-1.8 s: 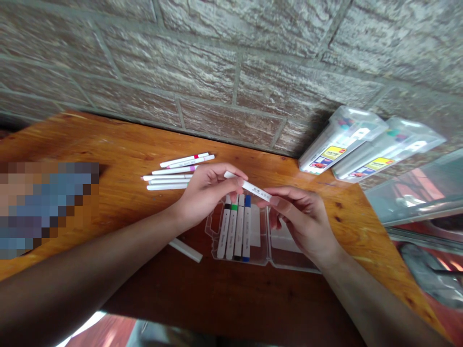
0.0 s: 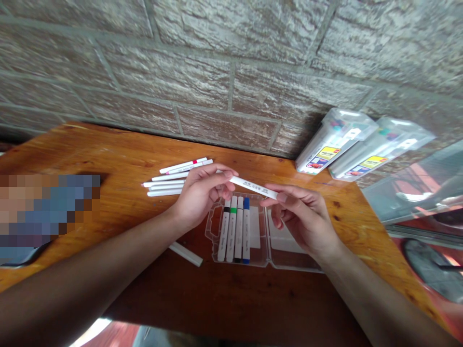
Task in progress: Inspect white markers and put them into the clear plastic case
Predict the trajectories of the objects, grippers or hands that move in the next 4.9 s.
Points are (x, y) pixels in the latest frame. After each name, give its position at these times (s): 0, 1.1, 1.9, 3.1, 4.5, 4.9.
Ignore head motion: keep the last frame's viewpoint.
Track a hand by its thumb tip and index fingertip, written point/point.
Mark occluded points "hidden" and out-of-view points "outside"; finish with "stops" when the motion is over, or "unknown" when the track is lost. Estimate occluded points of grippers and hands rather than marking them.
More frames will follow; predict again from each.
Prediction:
white marker with light green end: (251, 186) (252, 181) (251, 179) (263, 189) (263, 202) (263, 200)
left hand: (238, 175)/(238, 175) (231, 168)/(237, 170) (230, 166)/(242, 171) (251, 193)/(258, 184) (252, 202)/(251, 200) (252, 199)/(249, 195)
right hand: (276, 194)/(269, 185) (281, 187)/(271, 179) (280, 183)/(273, 178) (291, 176)/(285, 178) (257, 206)/(259, 203) (258, 204)/(257, 199)

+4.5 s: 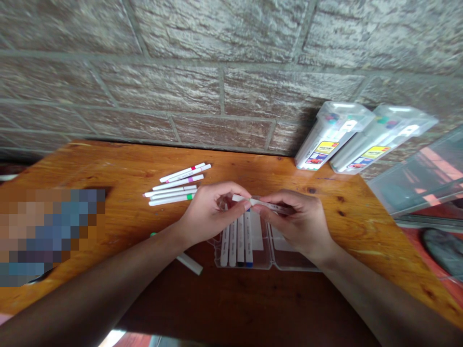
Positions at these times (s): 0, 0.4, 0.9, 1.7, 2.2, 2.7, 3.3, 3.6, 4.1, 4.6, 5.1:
white marker with light green end: (262, 203) (261, 201) (261, 201) (255, 187) (253, 182) (256, 180) (258, 179) (263, 182) (265, 183) (264, 183) (263, 190)
left hand: (250, 204)/(249, 202) (250, 201)/(248, 198) (250, 200)/(247, 196) (240, 183)/(237, 182) (234, 178)/(234, 176) (232, 175)/(236, 176) (230, 175)/(240, 172) (237, 183)/(248, 173) (246, 189)/(254, 179) (243, 187)/(245, 177) (245, 197)/(247, 187)
right hand: (256, 208)/(258, 204) (257, 205)/(256, 200) (259, 205)/(257, 199) (268, 193)/(266, 188) (282, 185)/(273, 179) (287, 178)/(278, 178) (289, 175)/(282, 174) (289, 176)/(285, 174) (291, 175)/(286, 175) (291, 175)/(286, 175) (288, 178)/(283, 179)

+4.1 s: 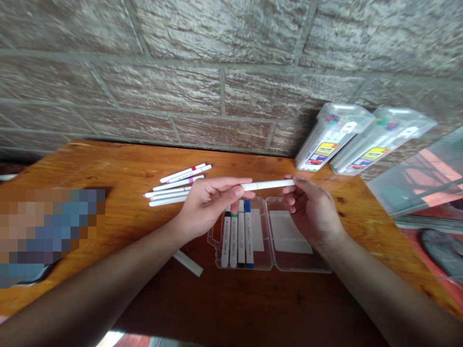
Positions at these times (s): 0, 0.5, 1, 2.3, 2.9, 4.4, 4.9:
white marker with light green end: (266, 184) (264, 183) (264, 190) (262, 191) (264, 206) (252, 189) (254, 190)
left hand: (247, 190)/(254, 180) (244, 187)/(246, 178) (247, 197)/(249, 188) (251, 193)/(245, 191) (255, 209)/(253, 206) (234, 180)/(234, 180) (230, 177)/(236, 176)
right hand: (291, 176)/(286, 176) (292, 176)/(287, 176) (289, 179)/(283, 180) (277, 186)/(278, 193) (255, 209)/(263, 209) (276, 193)/(268, 187) (286, 200)/(271, 187)

